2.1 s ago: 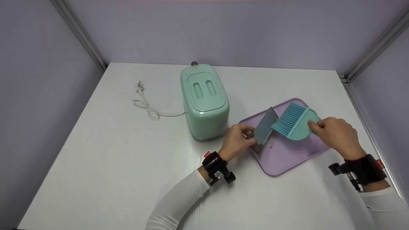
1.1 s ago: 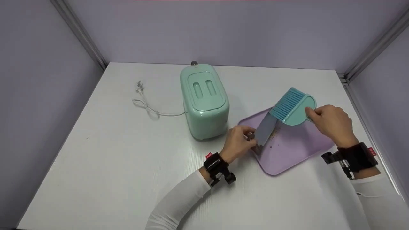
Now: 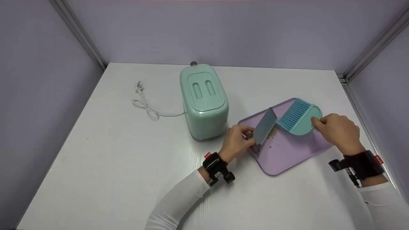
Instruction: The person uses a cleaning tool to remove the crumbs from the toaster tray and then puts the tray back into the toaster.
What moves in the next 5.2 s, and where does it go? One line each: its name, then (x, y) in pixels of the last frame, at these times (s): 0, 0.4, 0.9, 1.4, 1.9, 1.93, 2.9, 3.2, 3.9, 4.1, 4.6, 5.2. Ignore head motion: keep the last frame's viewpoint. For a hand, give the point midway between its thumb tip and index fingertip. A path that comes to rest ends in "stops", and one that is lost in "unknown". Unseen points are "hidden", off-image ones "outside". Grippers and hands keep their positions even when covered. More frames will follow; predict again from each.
teal hand brush: (304, 119) (308, 119) (300, 122) (302, 118) (306, 113) (305, 114) (306, 120) (299, 126) (281, 135) (284, 136) (291, 132) (303, 121)
right hand: (316, 127) (318, 128) (311, 129) (313, 127) (316, 123) (315, 123) (316, 129) (310, 133) (299, 142) (301, 143) (306, 140) (315, 131)

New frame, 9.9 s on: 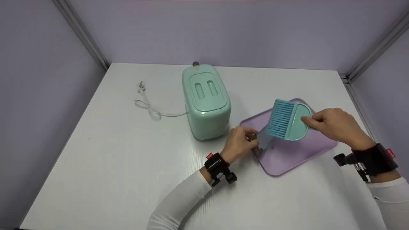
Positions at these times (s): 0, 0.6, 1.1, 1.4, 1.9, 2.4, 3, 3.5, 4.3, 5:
teal hand brush: (293, 121) (289, 124) (299, 117) (301, 118) (306, 119) (295, 119) (301, 123) (310, 119) (315, 129) (337, 136)
metal toaster crumb tray: (265, 137) (266, 141) (268, 136) (269, 136) (267, 133) (264, 135) (267, 133) (266, 132) (261, 130) (255, 133)
left hand: (256, 138) (258, 139) (258, 139) (258, 139) (255, 136) (256, 137) (256, 136) (255, 136) (249, 136) (242, 140)
right hand: (311, 126) (306, 128) (311, 123) (313, 123) (316, 125) (308, 126) (313, 129) (321, 126) (329, 142) (348, 147)

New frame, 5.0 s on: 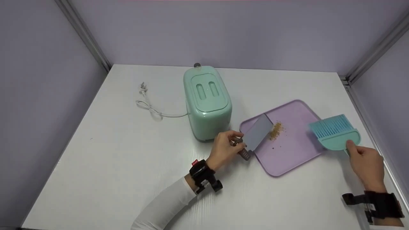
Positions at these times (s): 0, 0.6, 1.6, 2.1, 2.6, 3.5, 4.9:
teal hand brush: (337, 137) (361, 133) (352, 133) stops
right hand: (348, 148) (370, 148) (357, 146) (354, 148) (344, 141) (298, 143) (250, 150)

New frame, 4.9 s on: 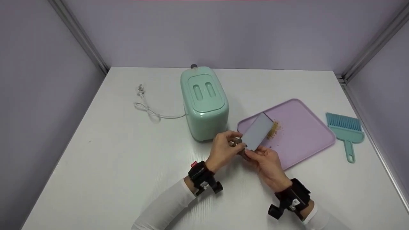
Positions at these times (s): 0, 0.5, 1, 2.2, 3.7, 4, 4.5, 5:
metal toaster crumb tray: (256, 134) (255, 134) (255, 134) (254, 137) (226, 167) (224, 164) (221, 160) (220, 154)
left hand: (242, 140) (244, 146) (246, 151) (244, 148) (214, 117) stops
right hand: (248, 150) (254, 151) (258, 151) (258, 156) (235, 181) (232, 177) (229, 172) (226, 165)

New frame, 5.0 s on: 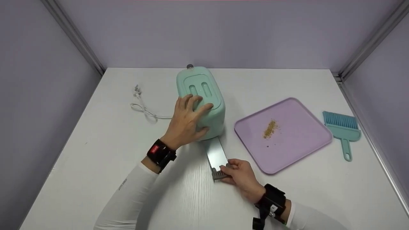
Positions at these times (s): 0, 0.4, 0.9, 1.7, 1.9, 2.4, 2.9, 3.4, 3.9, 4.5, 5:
metal toaster crumb tray: (217, 154) (216, 151) (214, 149) (211, 148) (210, 147) (209, 145) (209, 144) stops
right hand: (223, 165) (220, 159) (218, 153) (215, 145) (214, 143) (213, 143) (213, 141) (212, 139) stops

